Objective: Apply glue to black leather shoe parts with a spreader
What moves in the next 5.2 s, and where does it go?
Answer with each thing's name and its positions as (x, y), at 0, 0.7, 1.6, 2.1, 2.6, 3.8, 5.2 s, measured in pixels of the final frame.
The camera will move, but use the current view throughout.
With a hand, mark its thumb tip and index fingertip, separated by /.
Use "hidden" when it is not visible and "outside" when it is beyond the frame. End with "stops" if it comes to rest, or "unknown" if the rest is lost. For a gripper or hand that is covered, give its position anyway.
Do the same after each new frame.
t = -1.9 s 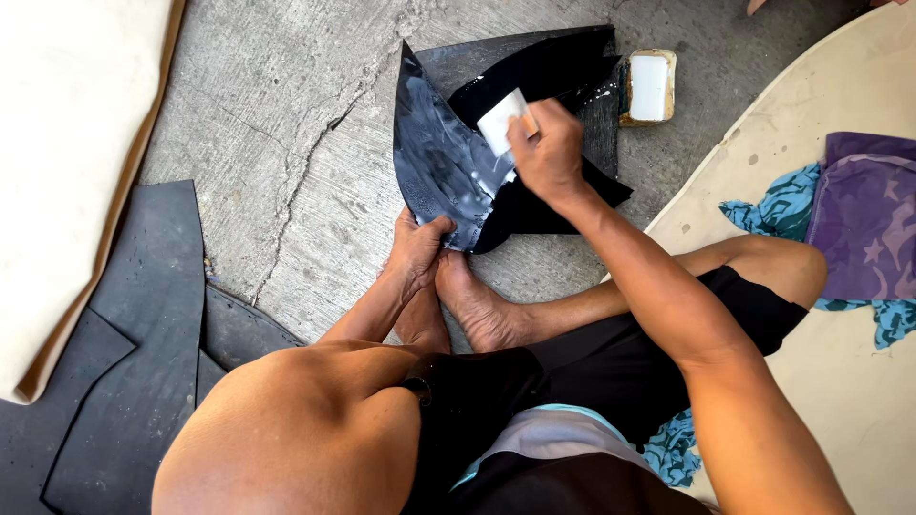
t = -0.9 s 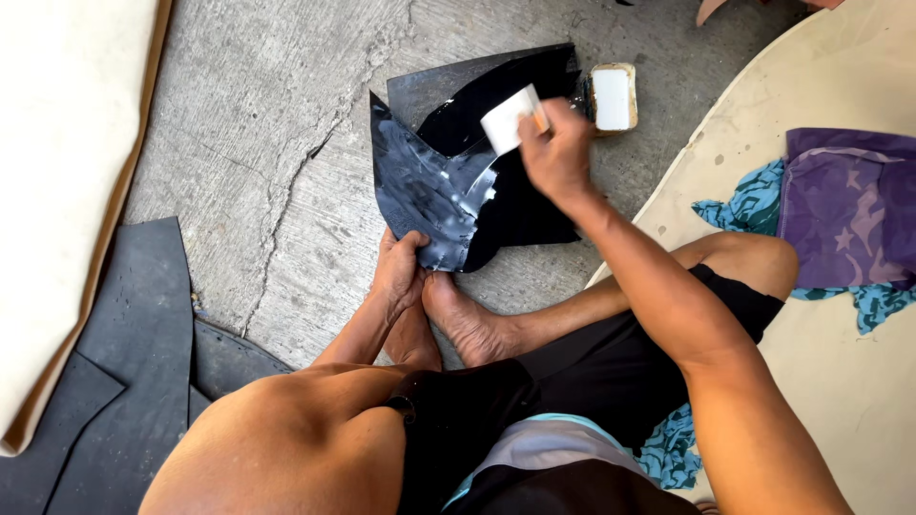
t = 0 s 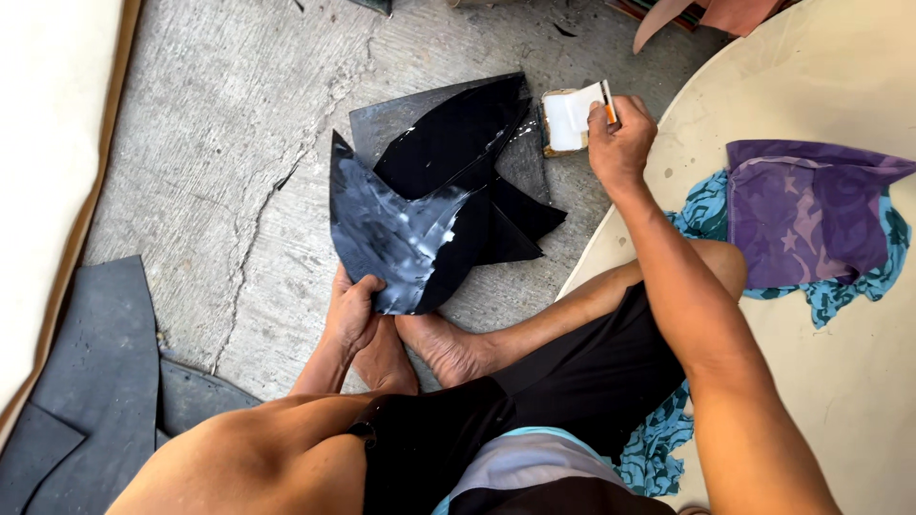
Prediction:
white plastic spreader card: (590, 109) (466, 147) (500, 120) (474, 147) (500, 120) (446, 144) (430, 145)
black V-shaped leather piece: (405, 243) (400, 241) (399, 243) (401, 242) (389, 239) (437, 282) (434, 278)
left hand: (380, 285)/(369, 261) (389, 284)/(370, 259) (383, 291)/(367, 262) (386, 287)/(365, 260) (357, 282)/(336, 245) (382, 312)/(392, 267) (374, 258)/(378, 257)
right hand: (603, 105)/(604, 117) (471, 144)/(479, 158) (507, 118)/(524, 142) (491, 137)/(490, 152) (507, 118)/(511, 131) (452, 142)/(472, 157) (435, 143)/(444, 149)

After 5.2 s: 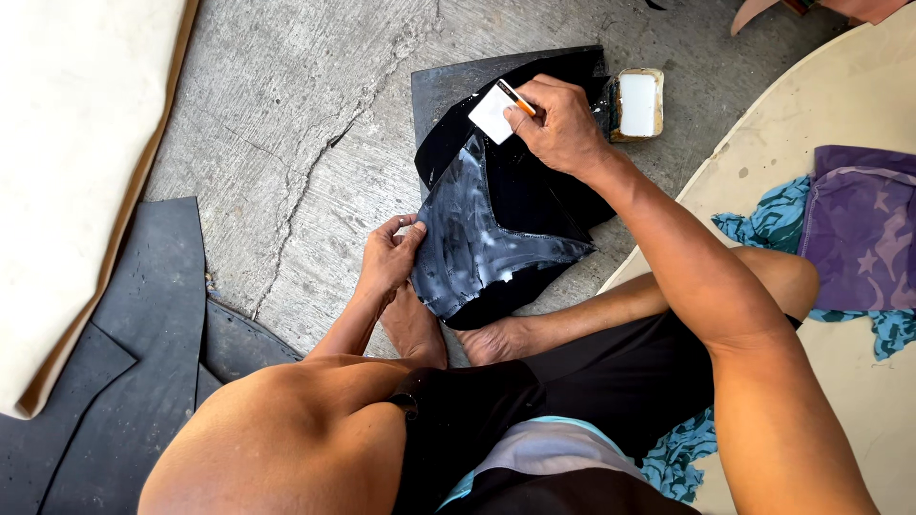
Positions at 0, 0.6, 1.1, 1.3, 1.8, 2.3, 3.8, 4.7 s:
white plastic spreader card: (498, 110) (503, 104) (662, 69) (655, 89) (658, 93) (522, 149) (493, 130) (491, 188)
black V-shaped leather piece: (479, 250) (479, 254) (480, 252) (476, 248) (433, 180) (428, 178) (428, 166) (429, 158)
left hand: (422, 223)/(426, 222) (423, 230)/(438, 232) (439, 257)/(444, 247) (425, 257)/(432, 233) (417, 225)/(398, 192) (421, 220)/(401, 193) (421, 205)/(398, 180) (421, 198)/(385, 175)
right hand: (503, 109)/(511, 116) (514, 98)/(530, 121) (681, 68)/(676, 81) (670, 84)/(674, 107) (669, 95)/(676, 120) (544, 134)/(549, 144) (507, 128)/(511, 134) (498, 194)/(504, 198)

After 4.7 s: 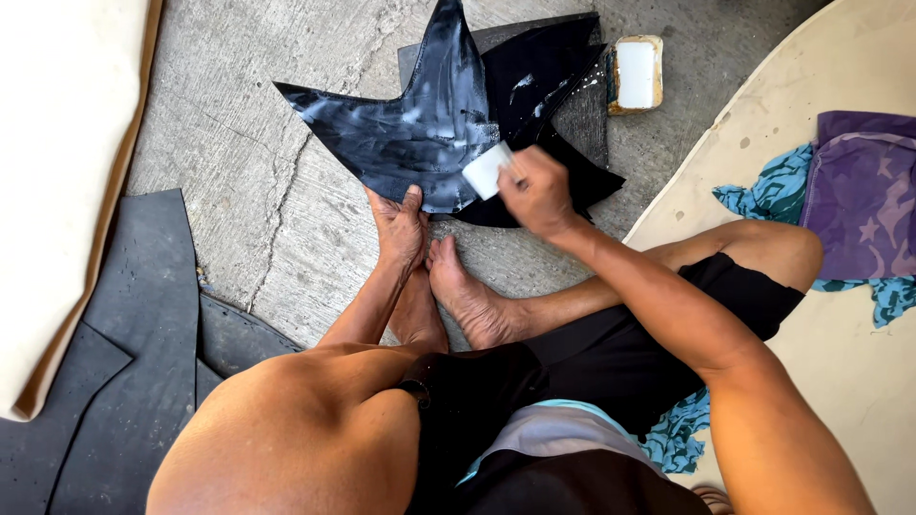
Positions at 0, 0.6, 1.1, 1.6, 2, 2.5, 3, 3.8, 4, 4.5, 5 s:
white plastic spreader card: (488, 170) (484, 186) (480, 199) (513, 167) (519, 137) (506, 106) (488, 92) (489, 148) (521, 71) (492, 106) (517, 58)
black V-shaped leather piece: (422, 140) (422, 138) (420, 141) (423, 141) (422, 142) (423, 142) (422, 144) (427, 182) stops
left hand: (416, 183)/(377, 160) (416, 179)/(370, 157) (416, 178)/(366, 160) (421, 181)/(367, 166) (421, 182)/(365, 164) (423, 190)/(379, 165) (419, 189)/(375, 158) (401, 213)/(378, 182) (402, 216)/(382, 179) (404, 216)/(383, 183) (400, 216)/(378, 176)
right hand: (496, 176)/(502, 180) (485, 191)/(492, 197) (478, 205)/(478, 206) (511, 171)/(524, 181) (530, 138)/(537, 152) (508, 110)/(520, 124) (495, 80)/(507, 94) (498, 147)/(504, 156) (525, 66)/(546, 86) (504, 103)/(505, 97) (521, 57)/(537, 59)

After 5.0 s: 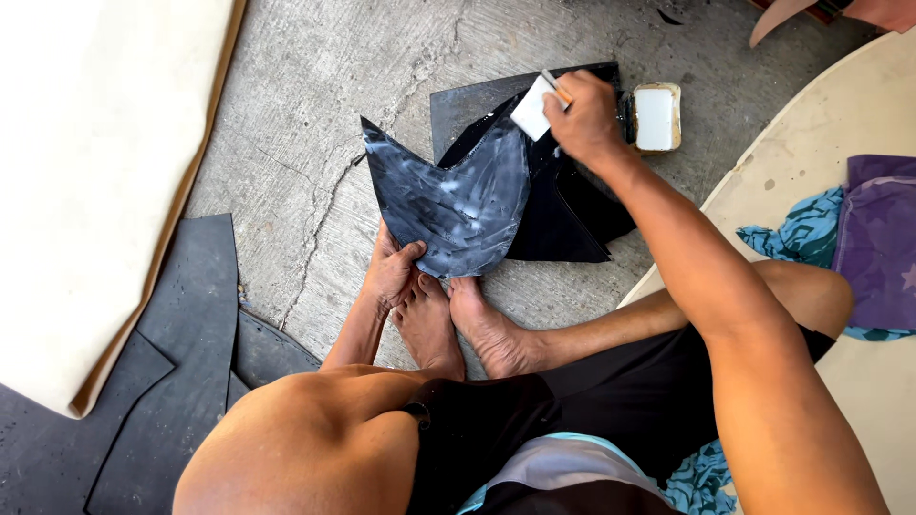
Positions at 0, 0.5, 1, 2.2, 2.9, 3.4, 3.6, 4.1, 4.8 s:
white plastic spreader card: (538, 106) (545, 89) (532, 144) (637, 118) hidden hidden hidden (752, 87) (752, 79)
black V-shaped leather piece: (455, 212) (453, 209) (451, 202) (375, 112) (201, 111) outside outside outside hidden
black V-shaped leather piece: (541, 160) (541, 160) (541, 160) (541, 160) (541, 160) (541, 160) (541, 160) (541, 160) (522, 169)
left hand: (425, 247)/(407, 209) (421, 245)/(405, 209) (422, 243)/(411, 214) (312, 231)/(295, 211) (47, 286)/(21, 262) outside (80, 155)/(80, 176) (275, 162)/(306, 181) (487, 183)/(454, 158)
right hand: (542, 105)/(557, 107) (546, 92)/(562, 102) (555, 121)/(562, 128) (659, 121)/(659, 124) unknown

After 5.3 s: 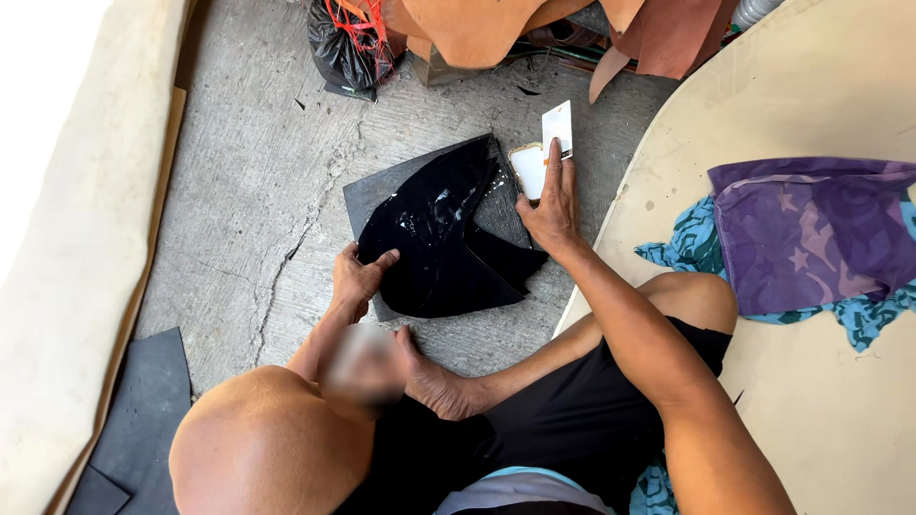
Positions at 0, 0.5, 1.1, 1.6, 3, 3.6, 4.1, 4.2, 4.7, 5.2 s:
white plastic spreader card: (557, 130) (579, 120) (414, 239) (420, 242) (559, 153) stops
black V-shaped leather piece: (425, 243) (425, 242) (419, 240) (423, 242) (417, 239) (399, 246) (402, 245) (403, 245) (410, 242) (409, 240)
stack of black leather pieces: (505, 260) (505, 260) (505, 260) (505, 260) (505, 260) (477, 259) (479, 261) (479, 261) (477, 258) (505, 256)
left hand: (405, 251)/(377, 246) (391, 250)/(371, 245) (387, 276)/(375, 276) (390, 276)/(379, 279) (393, 260)/(386, 256) (377, 269)/(372, 263) (379, 270)/(375, 264) (379, 270)/(375, 264) (380, 265)/(371, 256) (387, 265)/(376, 257)
right hand: (521, 197)/(556, 140) (525, 191)/(572, 130) (429, 239)/(430, 245) (430, 232)/(437, 235) (505, 205)/(516, 167) (483, 208)/(497, 166) (490, 226)/(496, 183) (484, 228)/(494, 183) (483, 228)/(483, 194) (428, 257)/(420, 222)

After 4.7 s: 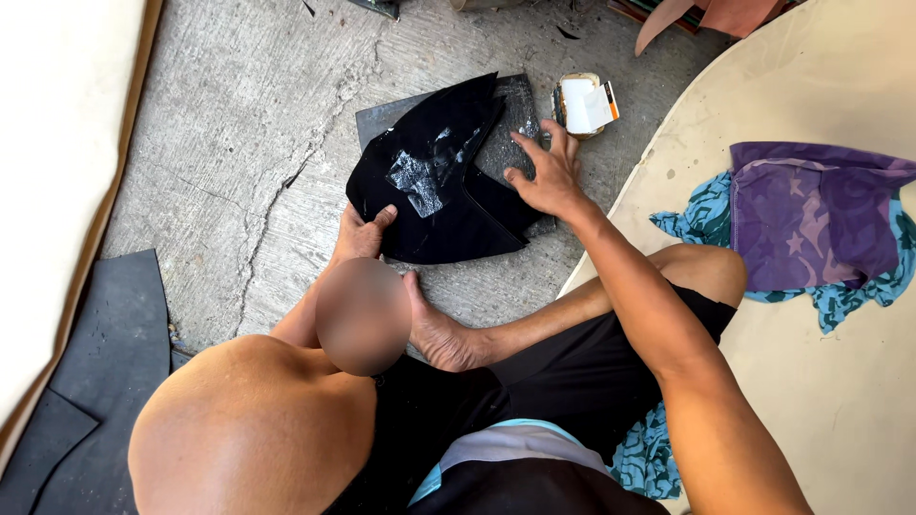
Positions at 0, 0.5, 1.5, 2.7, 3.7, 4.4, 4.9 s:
black V-shaped leather piece: (422, 183) (422, 181) (426, 178) (429, 157) (439, 115) (480, 172) (475, 187)
stack of black leather pieces: (501, 206) (533, 207) (503, 200) (398, 231) (393, 143) stops
left hand: (397, 202)/(386, 191) (405, 202)/(393, 192) (403, 206)/(397, 194) (384, 206)/(352, 170) (331, 153)/(345, 133) (419, 211)/(433, 170) (420, 242)/(417, 216)
right hand: (510, 175)/(514, 138) (453, 198)/(448, 159) (511, 164)/(524, 125) (505, 193)/(529, 128) (445, 226)/(434, 218) (594, 110)/(612, 99) (596, 102)/(607, 112)

